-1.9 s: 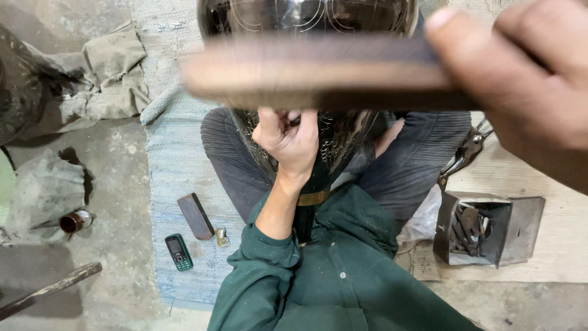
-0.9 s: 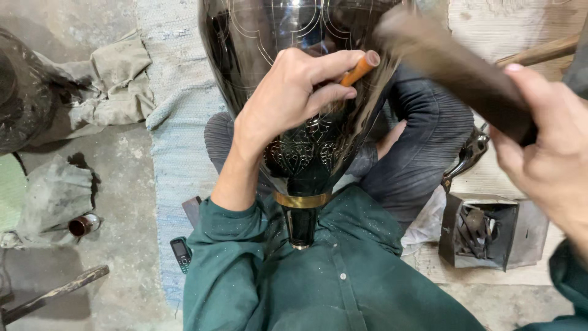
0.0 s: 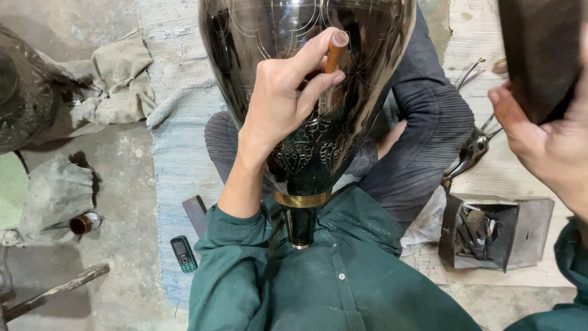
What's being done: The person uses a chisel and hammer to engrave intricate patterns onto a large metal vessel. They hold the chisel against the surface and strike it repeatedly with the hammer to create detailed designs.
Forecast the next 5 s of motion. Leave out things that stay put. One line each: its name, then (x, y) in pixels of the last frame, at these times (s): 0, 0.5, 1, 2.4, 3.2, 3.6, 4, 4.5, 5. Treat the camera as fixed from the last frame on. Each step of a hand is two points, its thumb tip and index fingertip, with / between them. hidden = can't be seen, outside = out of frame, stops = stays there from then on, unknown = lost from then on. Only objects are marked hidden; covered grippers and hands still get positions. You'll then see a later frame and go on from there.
flat wooden striking stick: (540, 51) (529, 46) (434, 72) (405, 77) (408, 61) (356, 97) (395, 66) (514, 68) (436, 118)
orange-handled chisel: (333, 60) (340, 62) (325, 78) hidden (292, 108) (310, 101) (330, 93) (360, 82) (367, 86)
left hand: (340, 74)/(339, 30) (347, 77)/(346, 40) (335, 87)/(327, 52) (317, 93)/(304, 86) (311, 101)/(293, 103) (307, 107)/(299, 102) (327, 89)/(315, 79) (360, 100)/(378, 65) (363, 98)/(379, 69)
right hand: (499, 97)/(545, 39) (499, 93)/(503, 39) (489, 106)/(476, 52) (493, 75)/(450, 35) (468, 56)/(427, 20) (474, 87)/(409, 45) (515, 71)/(471, 37) (492, 128)/(511, 93) (447, 152)/(463, 123)

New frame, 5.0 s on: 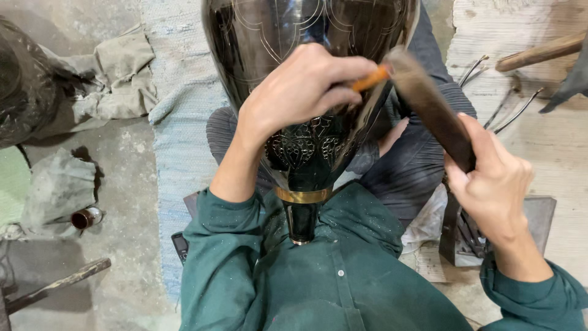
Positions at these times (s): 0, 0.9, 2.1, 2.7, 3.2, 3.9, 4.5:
flat wooden striking stick: (436, 115) (446, 75) (404, 76) (420, 76) (413, 74) (386, 116) (398, 149)
orange-handled chisel: (366, 83) (332, 68) hidden (318, 91) (314, 95) (251, 110) (211, 120)
left hand: (362, 96)/(377, 66) (338, 80)/(335, 40) (317, 97)/(305, 93) (331, 93)/(321, 74) (331, 98)/(318, 88) (323, 113)/(313, 104) (227, 116)/(221, 119)
right hand: (449, 149)/(464, 119) (496, 113)/(496, 67) (491, 59)/(454, 31) (500, 79)/(478, 35) (492, 79)/(478, 39) (515, 123)/(469, 71) (387, 172)/(411, 143)

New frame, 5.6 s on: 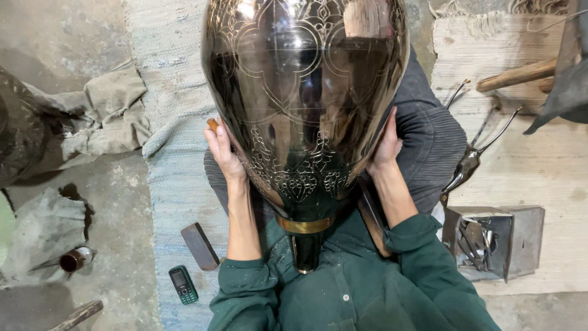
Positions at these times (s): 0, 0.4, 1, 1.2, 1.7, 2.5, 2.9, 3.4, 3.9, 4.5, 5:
flat wooden striking stick: (372, 219) (372, 219) (378, 215) (396, 213) (423, 189) (464, 212) (479, 219) (417, 169) (433, 175) (471, 164) (427, 168)
orange-handled chisel: (214, 127) (224, 128) (255, 146) (309, 158) (363, 165) (370, 172) (369, 178) (340, 153) (345, 155) (340, 162) (323, 160)
large shiny engraved metal vase: (305, 110) (309, 117) (316, 120) stops
left hand: (218, 127)/(223, 128) (225, 126)/(234, 129) (269, 156)/(258, 136) (319, 172)/(318, 144) (362, 177)/(385, 155) (362, 180)/(389, 165) (357, 186)/(384, 174) (345, 166)/(347, 141) (349, 169)/(348, 149) (345, 172)/(349, 151) (338, 165)/(329, 152)
right hand: (396, 106)/(363, 98) (400, 131)/(385, 113) (362, 206)/(371, 192) (388, 209)/(400, 194) (398, 215)/(412, 202) (428, 214)/(446, 208) (429, 215)/(447, 207) (444, 199)/(445, 177) (487, 193)/(486, 163) (479, 186)/(497, 158) (476, 186)/(474, 160)

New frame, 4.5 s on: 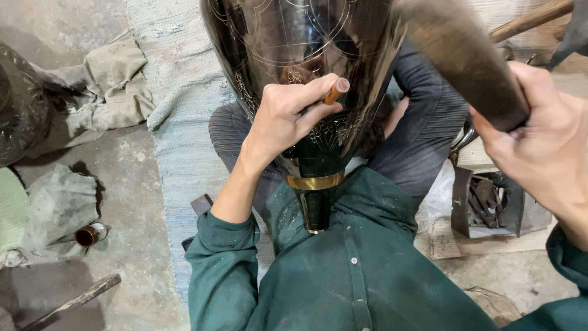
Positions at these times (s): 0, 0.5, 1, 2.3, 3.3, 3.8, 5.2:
flat wooden striking stick: (464, 64) (421, 85) (447, 104) (383, 86) (386, 100) (408, 117) (423, 96)
orange-handled chisel: (333, 96) (316, 100) (354, 102) hidden hidden (349, 87) (343, 92)
left hand: (339, 108)/(340, 81) (332, 105)/(321, 89) (350, 117)/(367, 94) (309, 107)/(300, 105) (301, 103)/(293, 99) (344, 107)/(365, 70) (341, 105)/(355, 74)
right hand: (477, 103)/(494, 68) (475, 110)/(470, 79) (482, 122)/(496, 105) (502, 90)/(468, 59) (483, 100)/(449, 66) (420, 149)/(432, 122) (465, 127)/(470, 100)

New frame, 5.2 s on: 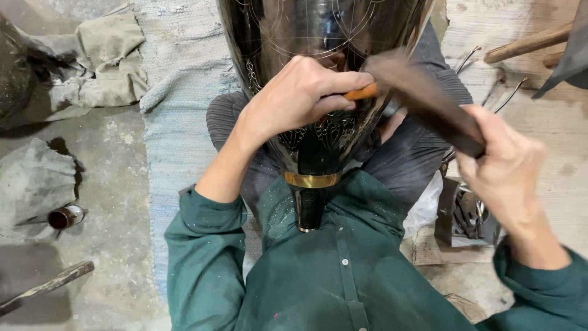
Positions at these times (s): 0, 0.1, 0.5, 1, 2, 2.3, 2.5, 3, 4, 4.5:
flat wooden striking stick: (432, 106) (444, 90) (401, 80) (409, 65) (416, 118) (441, 136) (432, 138) (456, 133) (464, 83) (455, 94)
orange-handled chisel: (358, 94) (349, 89) (338, 89) (326, 88) (358, 94) (367, 111) (368, 109) (363, 104) (339, 96) (341, 89)
left hand: (355, 107)/(374, 76) (348, 106)/(360, 80) (321, 91)/(310, 75) (334, 98)/(328, 79) (351, 113)/(375, 84) (352, 121)/(380, 105) (356, 121)/(384, 102) (353, 117)/(375, 94) (341, 112)/(349, 85) (346, 103)/(354, 67)
right hand: (469, 139)/(478, 113) (475, 121)/(489, 92) (506, 93)/(474, 42) (484, 83)/(473, 42) (427, 149)/(441, 131) (435, 149)/(450, 144) (431, 156)/(448, 147) (456, 150)/(470, 144) (482, 125)/(492, 82) (456, 134)/(474, 111)

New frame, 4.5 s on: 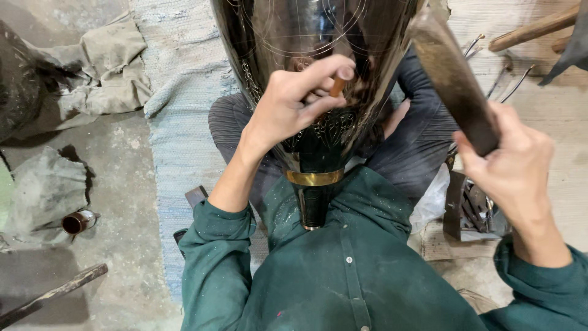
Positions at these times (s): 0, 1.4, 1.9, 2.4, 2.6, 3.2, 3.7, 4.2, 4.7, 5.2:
flat wooden striking stick: (457, 87) (421, 151) (467, 164) (414, 159) (420, 158) (426, 141) (411, 136) (410, 117) (436, 84) (439, 89)
orange-handled chisel: (337, 86) (366, 123) (366, 119) (363, 121) (360, 120) (244, 76) (254, 92) (333, 88) (334, 83) (337, 92)
left hand: (343, 101)/(349, 64) (349, 121)/(386, 119) (350, 122)/(388, 110) (349, 125)/(384, 115) (353, 130)/(382, 115) (263, 76)/(248, 57) (272, 101)/(251, 75) (338, 97)/(336, 66) (342, 93)/(338, 57) (343, 99)/(345, 69)
right hand: (459, 129)/(477, 104) (419, 166)/(434, 160) (421, 167)/(442, 157) (420, 171)/(438, 166) (423, 171)/(442, 161) (399, 171)/(410, 160) (389, 167)/(398, 161) (417, 149)/(431, 124) (493, 114)/(492, 70) (497, 115)/(492, 73)

